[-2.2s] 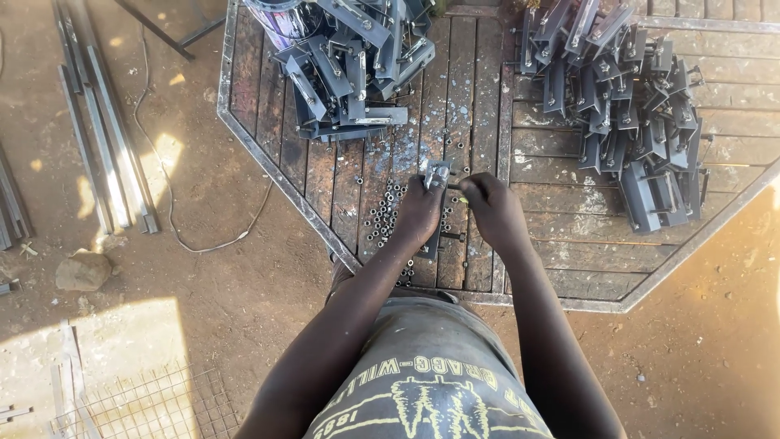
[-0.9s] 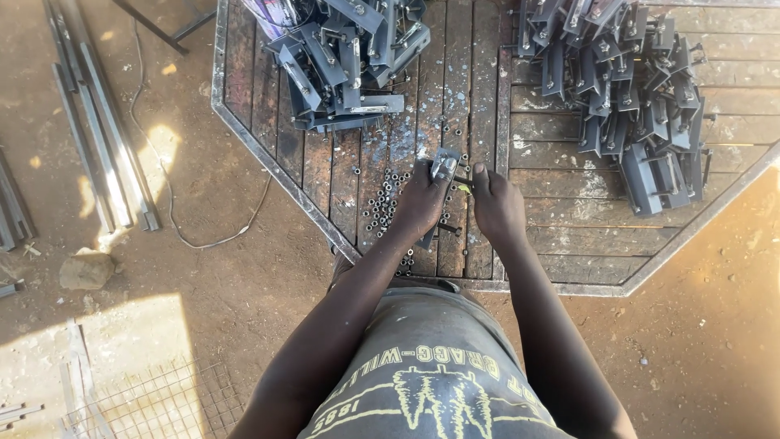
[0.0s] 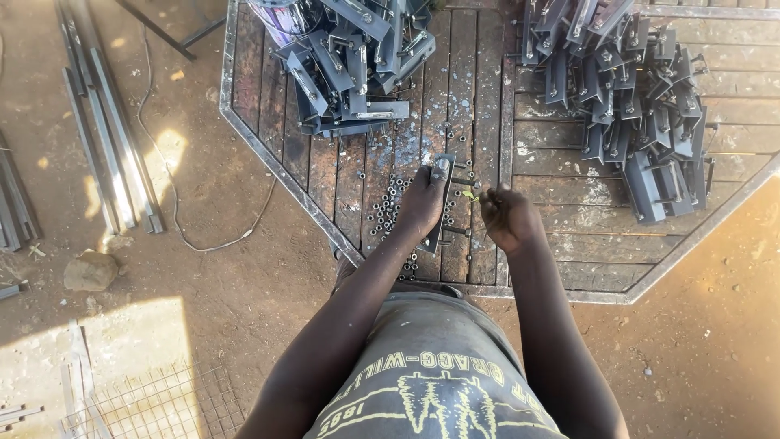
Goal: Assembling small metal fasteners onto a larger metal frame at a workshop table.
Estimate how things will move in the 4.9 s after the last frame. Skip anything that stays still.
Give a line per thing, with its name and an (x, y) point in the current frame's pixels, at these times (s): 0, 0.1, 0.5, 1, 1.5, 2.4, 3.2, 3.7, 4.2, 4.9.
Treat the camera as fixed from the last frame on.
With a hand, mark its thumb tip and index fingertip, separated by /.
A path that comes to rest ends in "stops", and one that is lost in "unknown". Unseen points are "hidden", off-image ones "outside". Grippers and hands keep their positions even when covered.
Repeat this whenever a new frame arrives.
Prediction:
small steel nut: (484, 195) (475, 187) (488, 194) (481, 187) (479, 182) (477, 178) stops
left hand: (440, 166)/(440, 175) (436, 167)/(445, 180) (446, 173)/(460, 186) (445, 176)/(448, 187) stops
right hand: (500, 191)/(494, 191) (493, 201)/(495, 188) (497, 178)/(488, 168) (479, 187)/(479, 176) (478, 181)/(475, 174) (488, 175)/(478, 172) (480, 179)/(473, 174) (482, 177)/(476, 183) (474, 179)/(471, 174) (471, 192)/(473, 176)

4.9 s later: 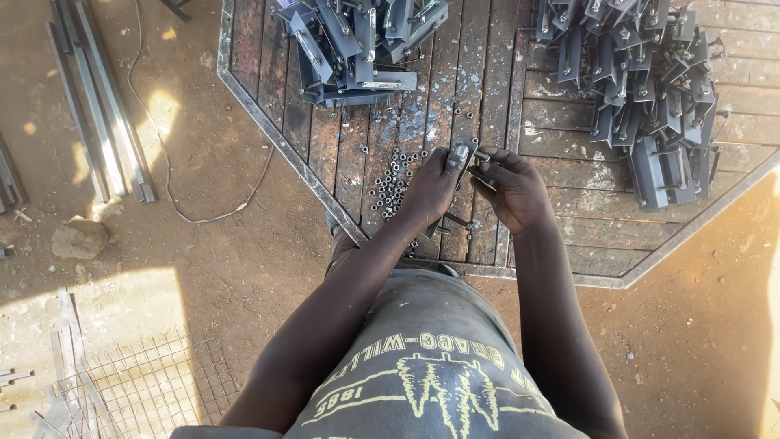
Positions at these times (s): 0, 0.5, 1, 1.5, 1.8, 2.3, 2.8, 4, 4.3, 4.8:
grey metal bracket with bolts: (455, 185) (459, 198) (433, 175) (435, 180) (437, 169) (433, 162) (439, 171) (430, 160) (428, 154) (404, 138)
left hand: (456, 150)/(457, 161) (474, 154)/(466, 162) (466, 123)/(468, 149) (471, 150)/(461, 174) (472, 139)/(465, 168) (465, 117)/(468, 152) (476, 131)/(471, 170) (462, 120)/(464, 157) (461, 113)/(457, 152) (425, 91)/(432, 124)
right hand: (482, 167)/(484, 151) (489, 169)/(495, 156) (485, 161)/(491, 148) (495, 178)/(487, 175) (502, 165)/(486, 165) (477, 142)/(486, 140) (501, 160)/(481, 169) (469, 142)/(475, 150) (468, 136)/(472, 142) (439, 198)/(441, 195)

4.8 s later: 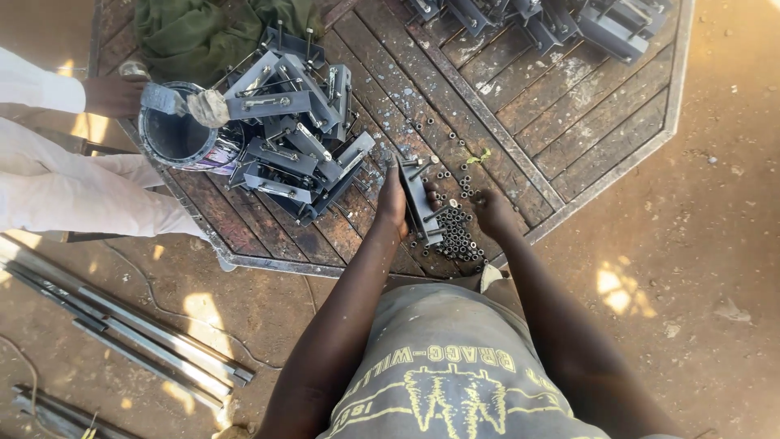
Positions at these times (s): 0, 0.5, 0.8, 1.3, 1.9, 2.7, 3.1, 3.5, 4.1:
grey metal bracket with bolts: (418, 201) (410, 196) (413, 184) (424, 185) (435, 187) (430, 184) (431, 182) (431, 183) (376, 131)
small steel nut: hidden hidden (458, 189) (453, 211) (462, 208) (450, 198) (452, 196) (450, 192) hidden
left hand: (403, 156)/(428, 171) (383, 160)/(412, 171) (393, 155)/(413, 165) (397, 157)/(419, 167) (414, 157)/(430, 168) (407, 152)/(428, 162) (411, 149)/(429, 161) (411, 148)/(429, 159) (382, 93)/(386, 99)
right hand: (471, 205)/(470, 201) (467, 210)/(471, 208) (456, 193)/(457, 187) (454, 212)/(459, 206) (460, 207)/(457, 226) (450, 205)/(449, 234) (450, 200)/(453, 233) (442, 198)/(446, 229) (441, 192)/(438, 211)

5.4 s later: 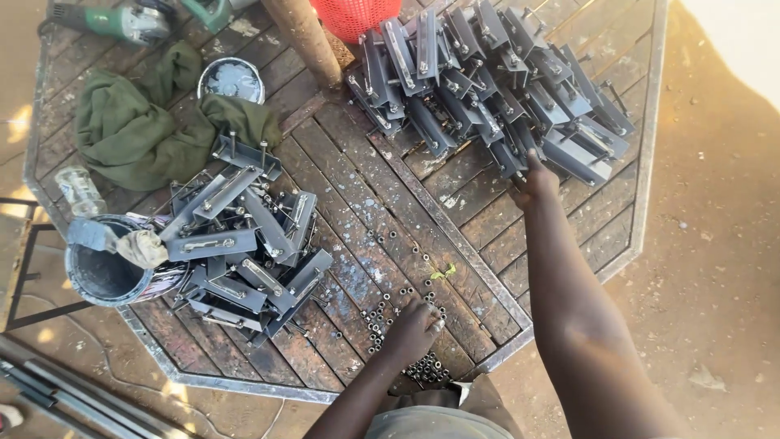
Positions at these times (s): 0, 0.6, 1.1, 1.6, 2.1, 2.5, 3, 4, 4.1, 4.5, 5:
grey metal bracket with bolts: (509, 159) (476, 208) (366, 303) (356, 327) (360, 301) (359, 309) (364, 317) (380, 313) stops
small steel nut: hidden hidden hidden hidden (405, 290) (390, 332) (386, 373) (399, 401) (399, 402) (402, 404) (398, 416)
left hand: (438, 327)/(434, 320) (401, 284)/(394, 275) (339, 270)/(360, 280) (330, 298)/(354, 310) (330, 291)/(347, 290) (330, 301)/(341, 297) (335, 308)/(352, 301) (349, 295)/(371, 300) (350, 300)/(372, 305) (353, 296)/(374, 300) (353, 295)/(374, 298)
right hand: (528, 150)/(526, 158) (485, 220)/(488, 220) (438, 282)/(438, 270) (421, 287)/(424, 280) (403, 296)/(406, 287) (389, 335)/(386, 322) (386, 383)/(386, 361) (396, 413)/(395, 389) (399, 414)/(397, 391) (403, 412)/(401, 396) (397, 414)/(396, 400)

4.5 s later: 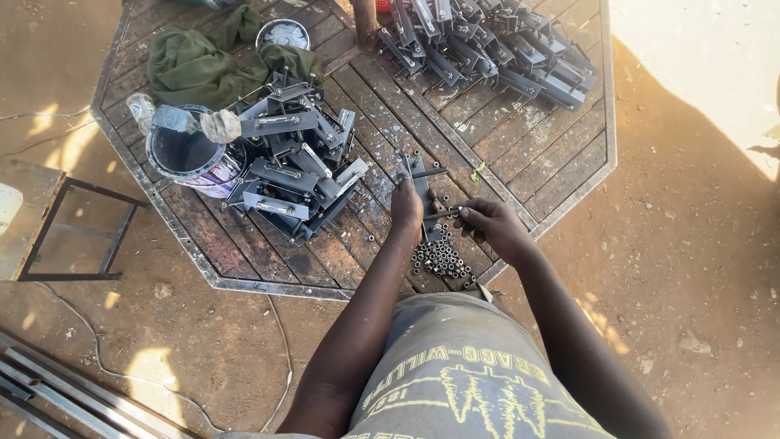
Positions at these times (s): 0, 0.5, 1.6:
right hand: (462, 213)/(457, 210) (460, 202)/(455, 206) (466, 231)/(464, 215)

